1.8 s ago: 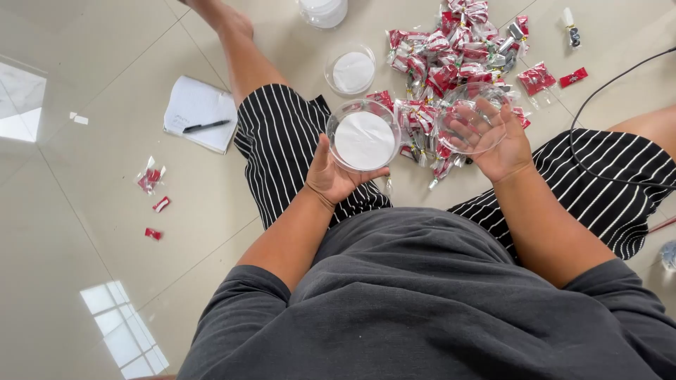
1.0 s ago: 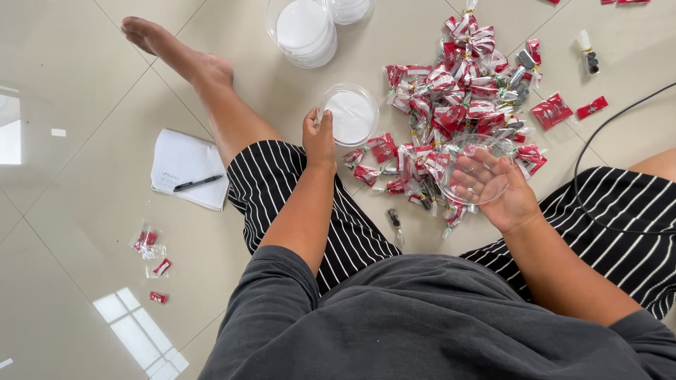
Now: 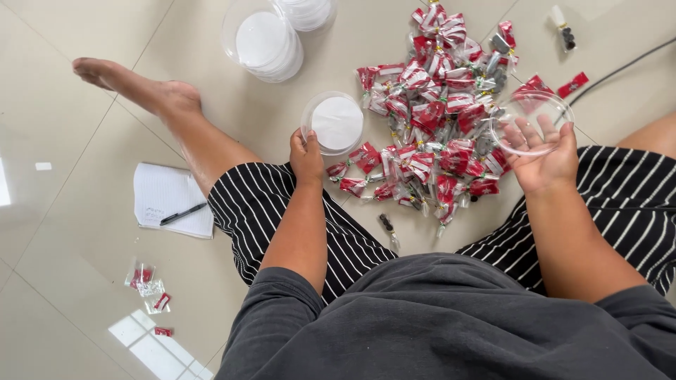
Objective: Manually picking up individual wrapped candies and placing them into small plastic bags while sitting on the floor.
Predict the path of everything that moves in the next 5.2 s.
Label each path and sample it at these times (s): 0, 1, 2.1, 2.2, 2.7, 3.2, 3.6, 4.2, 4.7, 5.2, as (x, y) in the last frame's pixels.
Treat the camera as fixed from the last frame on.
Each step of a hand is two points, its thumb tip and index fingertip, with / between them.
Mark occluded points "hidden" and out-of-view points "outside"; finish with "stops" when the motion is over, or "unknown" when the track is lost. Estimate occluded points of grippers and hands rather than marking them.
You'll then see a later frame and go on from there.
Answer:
clear round plastic lid: (531, 122) (530, 94) stops
pile of red and clear candy packets: (433, 121) (433, 121) (422, 127) (423, 130) (425, 143) (426, 144) (422, 154) (433, 151) (430, 141) (430, 141)
small clear bag of dark candies with gold tie: (563, 30) (563, 30) (563, 30) (563, 30) (563, 30) (563, 30) (563, 30) (563, 30) (541, 39) (470, 63)
left hand: (310, 135)/(305, 129) (377, 159)/(352, 127) (397, 214)/(408, 178) (374, 199)/(374, 165) (322, 200)/(314, 187) (324, 195)/(316, 183) (325, 195)/(318, 184) (329, 190)/(321, 179) stops
right hand: (570, 126)/(541, 115) (493, 100)/(494, 89) (429, 99)/(434, 82) (422, 86)/(431, 56) (401, 85)/(410, 72) (417, 118)/(420, 102) (367, 107)/(357, 87) (414, 126)/(411, 116) (524, 60)/(540, 44) (468, 83)/(464, 70)

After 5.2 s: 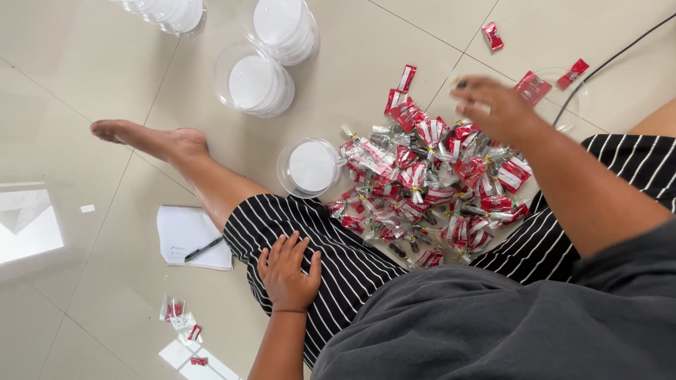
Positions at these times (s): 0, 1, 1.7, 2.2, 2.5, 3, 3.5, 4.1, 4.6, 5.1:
small clear bag of dark candies with gold tie: (461, 84) (423, 236) (414, 237) (410, 240) (419, 237) (425, 240) (424, 241) (426, 242) stops
left hand: (319, 250)/(307, 239) (419, 268)/(412, 235) (407, 225)/(403, 216) (403, 227)/(399, 208) (413, 235)/(406, 207) (419, 240)/(417, 213) (424, 242)/(414, 215) (425, 243)/(415, 223) stops
right hand: (461, 105)/(454, 89) (442, 225)/(426, 212) (427, 235)/(418, 222) (428, 230)/(420, 220) (427, 229)/(418, 220) (431, 226)/(427, 227) (431, 228)/(427, 226) (430, 231)/(430, 227) (430, 234)/(429, 233) (426, 235)/(427, 238)

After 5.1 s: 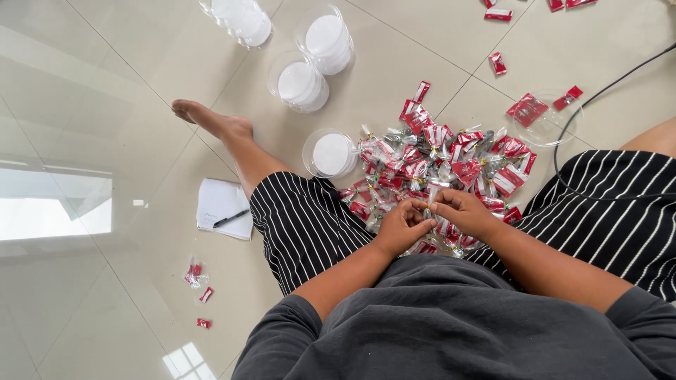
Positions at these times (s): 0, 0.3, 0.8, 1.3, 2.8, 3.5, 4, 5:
left hand: (433, 223)/(426, 207) (432, 223)/(425, 208) (430, 223)/(423, 210) (427, 218)/(421, 209) (425, 215)/(424, 205) (423, 213)/(422, 203) stops
right hand: (434, 208)/(435, 213) (433, 208)/(436, 215) (433, 211)/(436, 217) (435, 210)/(436, 213) (433, 206)/(433, 202) (435, 205)/(433, 200) (439, 202)/(430, 201) (446, 199)/(430, 201)

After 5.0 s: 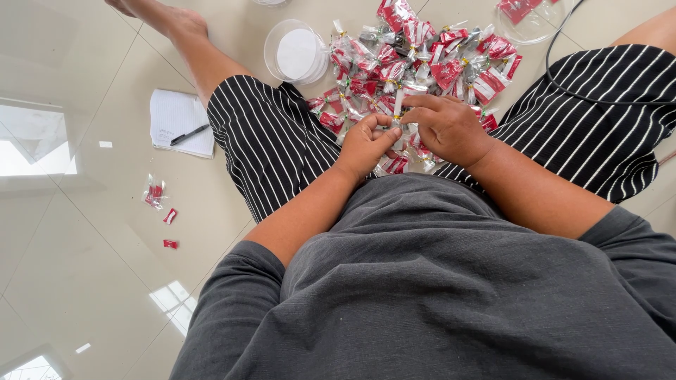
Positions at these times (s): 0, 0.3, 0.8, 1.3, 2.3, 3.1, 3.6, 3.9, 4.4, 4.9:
small clear bag of dark candies with gold tie: (397, 119) (397, 118) (402, 120) (404, 123) (406, 126) (405, 131) (402, 133) (399, 131) (405, 133) (407, 132)
left hand: (396, 131)/(394, 123) (397, 131)/(394, 124) (400, 136)/(397, 126) (401, 137)/(400, 126) (404, 145)/(401, 134) stops
right hand: (424, 117)/(405, 120) (423, 116)/(407, 121) (420, 121)/(412, 122) (414, 129)/(413, 124) (421, 118)/(418, 127) (414, 135)/(416, 134) (410, 135)/(408, 130) (411, 134)/(407, 133) stops

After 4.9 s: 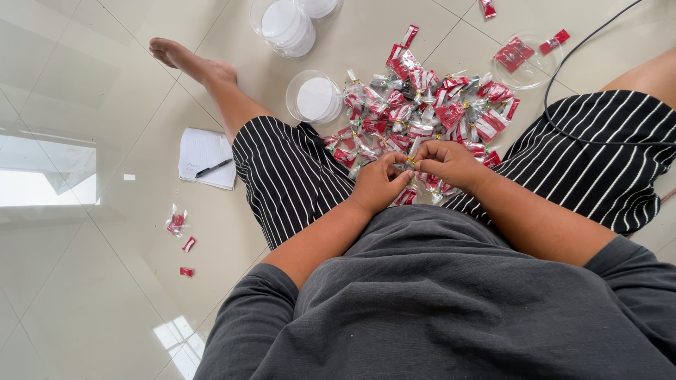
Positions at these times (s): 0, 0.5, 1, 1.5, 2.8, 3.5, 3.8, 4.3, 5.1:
small clear bag of dark candies with gold tie: (411, 161) (410, 162) (409, 161) (408, 166) (415, 176) (413, 167) (412, 168) (412, 169) (409, 175)
left hand: (408, 176)/(406, 163) (406, 175)/(406, 161) (407, 173)/(405, 160) (407, 170)/(408, 160) (412, 192)/(416, 183) (411, 174)/(409, 164) (412, 177)/(408, 165) stops

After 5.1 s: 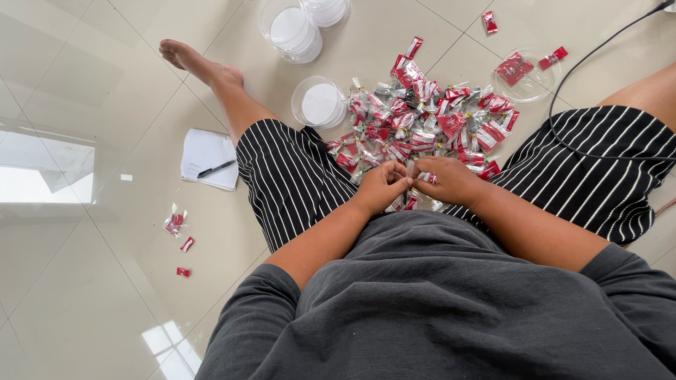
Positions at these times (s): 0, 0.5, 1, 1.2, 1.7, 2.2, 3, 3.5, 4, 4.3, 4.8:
left hand: (411, 182)/(409, 176) (409, 176)/(408, 177) (412, 178)/(409, 179) (415, 184)/(410, 180) (417, 189)/(415, 184) (417, 188)/(414, 184) (417, 192)/(415, 188) (417, 189)/(416, 185) (418, 191)/(415, 189) stops
right hand: (415, 184)/(417, 182) (419, 181)/(418, 178) (420, 181)/(418, 178) (420, 182)/(417, 181) (422, 187)/(421, 186) (424, 188)/(423, 186) (422, 188)/(418, 187) (423, 186)/(419, 185) (423, 187)/(423, 190) stops

